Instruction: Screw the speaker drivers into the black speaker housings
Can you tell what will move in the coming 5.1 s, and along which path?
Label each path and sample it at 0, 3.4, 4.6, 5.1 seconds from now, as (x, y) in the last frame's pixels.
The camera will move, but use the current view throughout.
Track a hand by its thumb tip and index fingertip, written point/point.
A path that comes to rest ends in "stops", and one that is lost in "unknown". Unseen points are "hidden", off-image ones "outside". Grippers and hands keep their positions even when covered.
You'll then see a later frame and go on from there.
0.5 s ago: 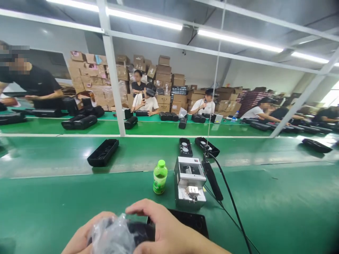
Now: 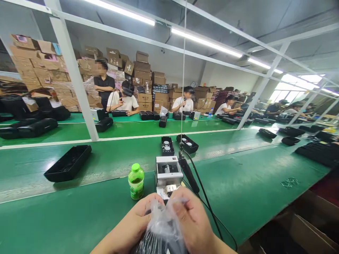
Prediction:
clear plastic bag of black screws: (162, 231) (197, 172) hidden (195, 172)
left hand: (167, 216)/(159, 214) (184, 167)/(194, 169) unknown
right hand: (173, 198)/(173, 211) (189, 154)/(189, 155) unknown

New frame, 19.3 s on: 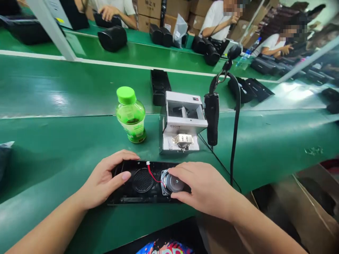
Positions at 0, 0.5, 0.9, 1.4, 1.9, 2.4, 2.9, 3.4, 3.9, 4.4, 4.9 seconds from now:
black electric screwdriver: (212, 119) (212, 119) (212, 119) (212, 119) (212, 119) (212, 119) (212, 119) (211, 111) (284, 122) (296, 116) (252, 102)
left hand: (132, 168)/(138, 161) (131, 167)/(137, 163) (130, 166)/(136, 163) (130, 166)/(136, 162) (133, 166)/(138, 162) (132, 166)/(139, 162) (130, 166)/(135, 162) (137, 178)/(146, 170) (155, 183)/(165, 173) (160, 191)/(167, 179) (169, 194)/(168, 179)
right hand: (170, 197)/(168, 176) (165, 199)/(169, 181) (165, 198)/(168, 179) (168, 194)/(167, 179) (173, 189)/(167, 178) (169, 188)/(167, 178) (169, 197)/(171, 183) (202, 122)/(215, 103) (294, 117)/(257, 118) unknown

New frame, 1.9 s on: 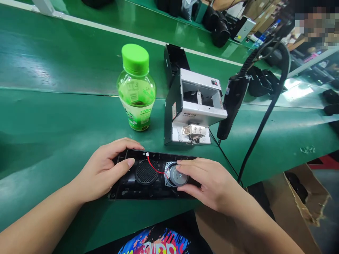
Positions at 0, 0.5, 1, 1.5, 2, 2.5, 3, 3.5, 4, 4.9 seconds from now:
black electric screwdriver: (232, 106) (232, 106) (232, 106) (229, 100) (332, 118) hidden hidden hidden (315, 170) (308, 183)
left hand: (135, 156)/(141, 152) (135, 157)/(143, 152) (132, 156)/(137, 151) (140, 170)/(151, 161) (158, 174)/(169, 165) (162, 182)/(170, 170) (173, 185)/(172, 171) (162, 182)/(170, 171) stops
right hand: (179, 183)/(174, 171) (176, 182)/(174, 171) (174, 189)/(177, 175) (218, 111)/(235, 90) outside/(290, 111) unknown

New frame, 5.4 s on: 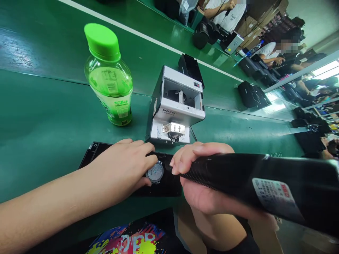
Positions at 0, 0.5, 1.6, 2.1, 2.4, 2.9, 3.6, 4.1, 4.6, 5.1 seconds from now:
black electric screwdriver: (268, 152) (295, 129) (272, 89) (279, 85) (283, 83) (285, 80) hidden hidden (285, 164) (262, 225)
left hand: (141, 179)/(149, 166) (142, 182)/(149, 168) (144, 181)/(148, 169) (144, 181)/(150, 168) (145, 181)/(149, 168) (145, 181)/(150, 167) (146, 182)/(151, 166) (148, 181)/(151, 166) (143, 178)/(151, 165) (140, 177)/(149, 166)

